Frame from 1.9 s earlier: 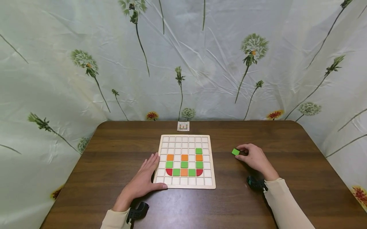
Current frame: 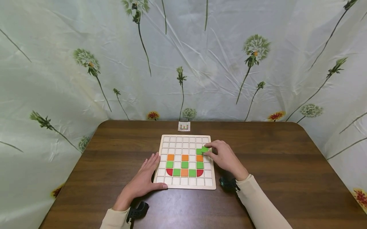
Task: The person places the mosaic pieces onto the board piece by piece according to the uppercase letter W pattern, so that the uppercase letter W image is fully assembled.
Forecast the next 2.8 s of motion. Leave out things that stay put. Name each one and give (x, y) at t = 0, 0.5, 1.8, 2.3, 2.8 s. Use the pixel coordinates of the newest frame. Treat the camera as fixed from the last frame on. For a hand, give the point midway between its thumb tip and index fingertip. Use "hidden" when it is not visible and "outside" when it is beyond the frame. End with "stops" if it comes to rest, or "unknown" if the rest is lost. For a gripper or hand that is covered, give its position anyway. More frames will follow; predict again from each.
green square mosaic tile: (205, 149) (193, 150) (175, 150) (173, 151) (171, 151)
right hand: (202, 151) (191, 151) (173, 151) (171, 151) (169, 151)

